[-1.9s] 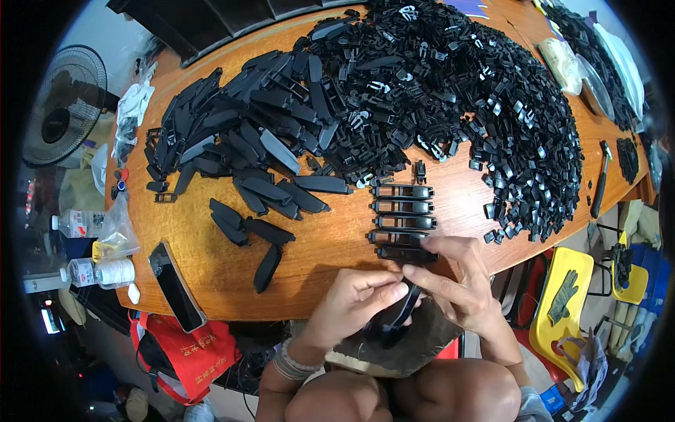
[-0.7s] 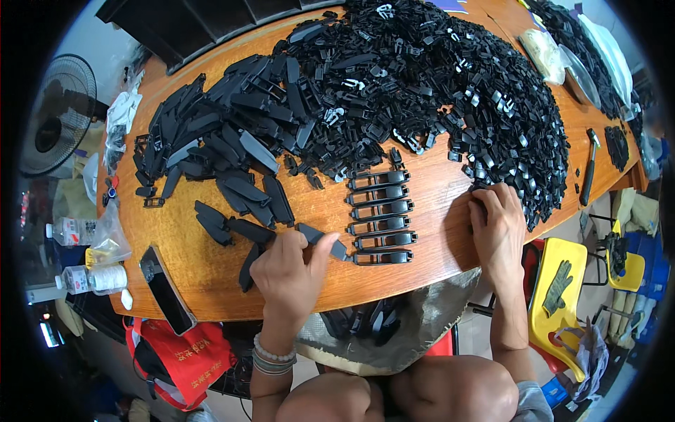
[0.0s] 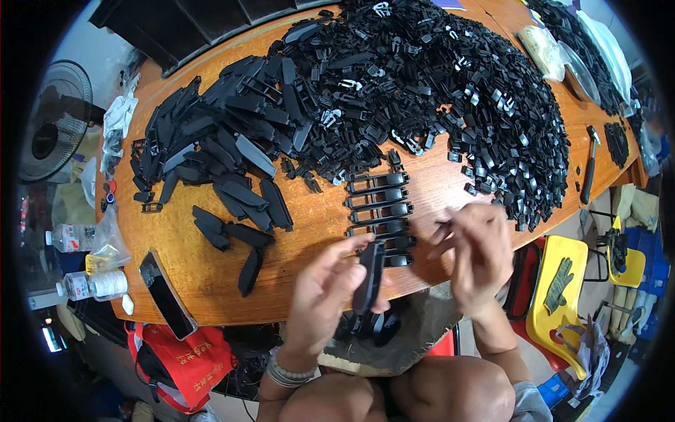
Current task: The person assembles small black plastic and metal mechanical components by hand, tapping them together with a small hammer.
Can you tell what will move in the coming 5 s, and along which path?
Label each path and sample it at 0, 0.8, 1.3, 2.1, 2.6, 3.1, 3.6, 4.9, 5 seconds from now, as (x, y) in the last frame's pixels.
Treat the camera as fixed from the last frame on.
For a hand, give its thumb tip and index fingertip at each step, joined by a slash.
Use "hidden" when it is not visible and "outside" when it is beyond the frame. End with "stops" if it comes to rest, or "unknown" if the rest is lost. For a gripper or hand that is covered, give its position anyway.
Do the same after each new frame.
small hammer with yellow tip: (591, 162) (591, 162) (591, 162) (591, 162) (591, 162) (591, 162) (591, 162) (446, 317) (449, 317)
long black plastic frame: (368, 277) (374, 274) (376, 297) (386, 273) stops
long black plastic frame: (275, 204) (275, 204) (275, 204) (284, 229) (381, 282) (379, 295) (381, 296) (391, 288) (391, 287)
left hand: (356, 266)/(367, 239) (370, 278)/(374, 242) (286, 241)/(290, 218) (290, 248)/(284, 250) (374, 301)/(370, 257) (366, 308)/(375, 267) (367, 313)/(368, 292) (376, 304)/(383, 288) (377, 303)/(385, 288)
right hand: (455, 228)/(448, 209) (390, 278)/(384, 254) (404, 305)/(402, 287) (467, 245)/(471, 244) (405, 270)/(404, 253) (397, 296)/(385, 266) (464, 269)/(472, 255) (470, 324)/(461, 294) (471, 331)/(455, 306)

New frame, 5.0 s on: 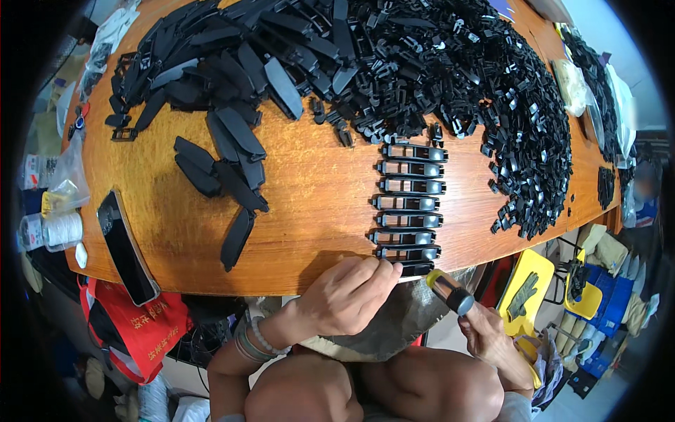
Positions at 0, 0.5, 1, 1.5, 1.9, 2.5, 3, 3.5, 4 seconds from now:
small hammer with yellow tip: (464, 308) (477, 289) (462, 260) (465, 237) (471, 212) (469, 190) (484, 157) (525, 217) (492, 288)
long black plastic frame: (403, 237) (403, 237) (403, 237) (403, 237) (403, 237) (403, 237) (403, 237) (403, 237) (420, 237)
long black plastic frame: (410, 169) (410, 169) (410, 169) (410, 169) (410, 169) (410, 169) (410, 169) (410, 169) (428, 170)
long black plastic frame: (410, 186) (410, 186) (410, 186) (410, 186) (410, 186) (410, 186) (410, 186) (410, 186) (429, 186)
long black plastic frame: (405, 204) (405, 204) (405, 204) (405, 204) (405, 204) (405, 204) (405, 204) (405, 204) (427, 204)
long black plastic frame: (408, 220) (408, 220) (408, 220) (408, 220) (408, 220) (408, 220) (408, 220) (408, 220) (425, 221)
left hand: (379, 284)/(396, 268) (382, 291)/(391, 270) (392, 281)/(394, 256) (400, 288)/(399, 238) (406, 289)/(401, 220) (419, 293)/(406, 205) (416, 296)/(402, 206) (424, 301)/(410, 203) (420, 203)/(423, 160)
right hand: (459, 324)/(454, 296) (472, 307)/(468, 281) (465, 299)/(458, 262) (468, 285)/(463, 240) (475, 264)/(470, 224) (471, 259)/(463, 214) (484, 243)/(476, 190) (493, 248)/(488, 245) (462, 287)/(431, 276)

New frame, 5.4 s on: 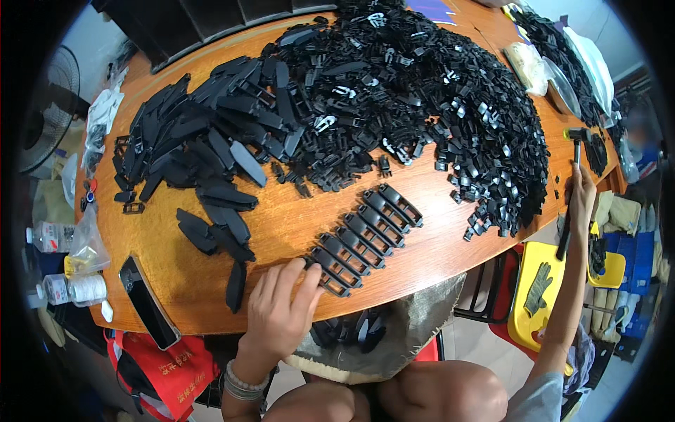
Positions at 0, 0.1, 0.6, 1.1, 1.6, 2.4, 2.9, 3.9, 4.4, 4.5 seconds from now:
small hammer with yellow tip: (574, 185) (582, 179) (564, 176) (557, 178) stops
long black plastic frame: (326, 280) (327, 279) (334, 277) (342, 272) (342, 272) (352, 279) (355, 276) (352, 283) stops
long black plastic frame: (401, 206) (402, 205) (400, 192) stops
left hand: (317, 293)/(315, 266) (315, 290)/(312, 264) (321, 285)/(318, 265) (240, 290)/(221, 284) (291, 292)/(276, 273) (340, 287)/(338, 262) (334, 289)/(337, 265) (337, 289)/(341, 267) (336, 290)/(341, 264) (344, 290)/(347, 262)
right hand: (576, 165)/(567, 169) (582, 177)/(582, 167) (563, 171)/(565, 166) (538, 155)/(538, 139) (374, 164)/(370, 153) (336, 174)/(337, 160) (373, 293)/(379, 284) (364, 231)/(353, 217) (375, 214)/(372, 206) (387, 252)/(381, 243)

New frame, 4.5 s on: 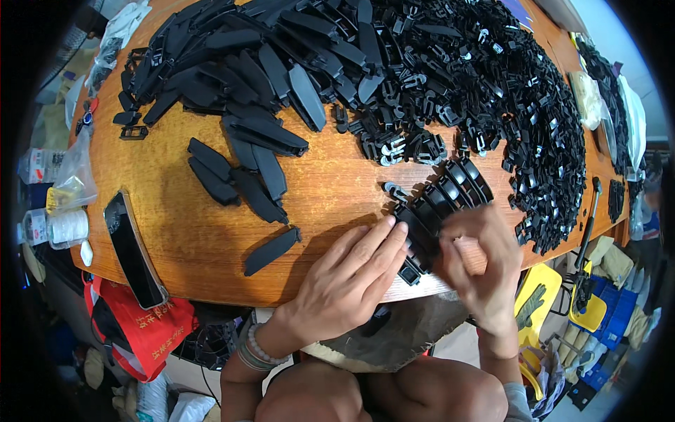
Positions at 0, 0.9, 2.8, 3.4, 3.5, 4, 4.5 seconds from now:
small black buckle clip: hidden hidden hidden hidden hidden (433, 143) (455, 231)
left hand: (385, 275)/(398, 244) (379, 273)/(400, 243) (386, 268)/(401, 234) (376, 273)/(400, 235) (378, 273)/(402, 236) (378, 273)/(401, 235) (436, 247)/(445, 213)
right hand: (446, 243)/(450, 234) (425, 270)/(427, 263) (423, 251)/(432, 241) (435, 168)/(433, 151) (431, 160)/(428, 141) (440, 159)/(444, 148) (471, 240)/(475, 234)

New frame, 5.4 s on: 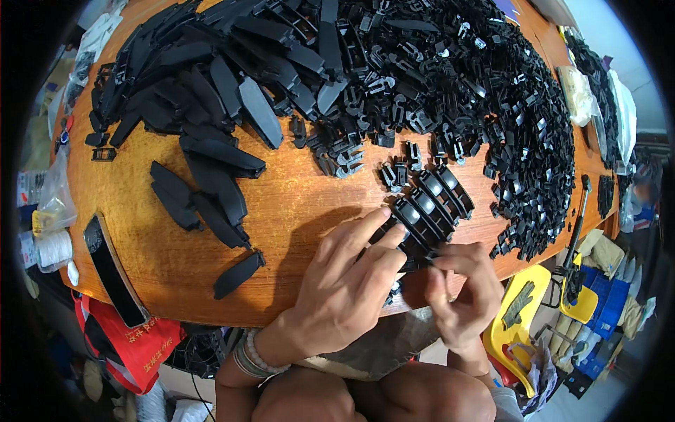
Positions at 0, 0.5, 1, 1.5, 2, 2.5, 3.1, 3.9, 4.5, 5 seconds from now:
small black buckle clip: (430, 256) (406, 256) hidden hidden hidden hidden hidden hidden hidden hidden
small black buckle clip: hidden hidden hidden hidden hidden hidden (460, 194) (450, 267) (453, 252) (444, 224)
left hand: (390, 271)/(395, 253) (388, 269)/(393, 248) (401, 290)/(407, 277) (393, 260)/(409, 228) unknown
right hand: (431, 267)/(441, 259) (419, 264)/(424, 251) (408, 298)/(413, 291) (439, 242)/(443, 238) (434, 235)/(445, 238) (442, 169)/(450, 171) (463, 201)/(469, 185) (483, 261)/(485, 248) (449, 265)/(459, 252) (444, 233)/(454, 229)

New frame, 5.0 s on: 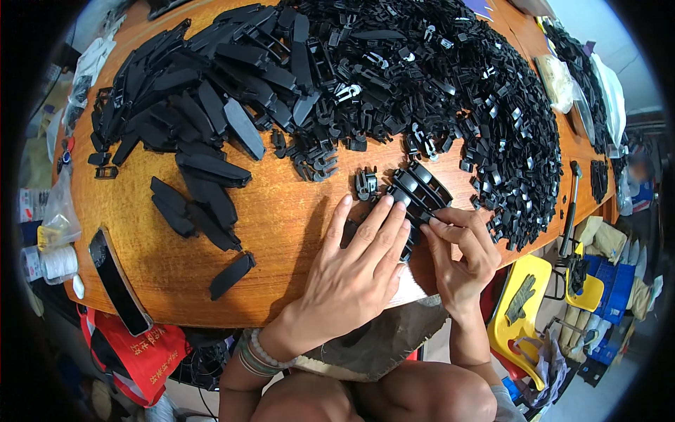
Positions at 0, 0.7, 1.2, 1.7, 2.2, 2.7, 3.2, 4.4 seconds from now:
right hand: (428, 228)/(436, 223) (435, 223)/(435, 213) (438, 222)/(438, 214) (440, 222)/(437, 208) (431, 229)/(435, 216) (429, 226)/(433, 219) (433, 214)/(428, 202) (442, 207)/(444, 199)

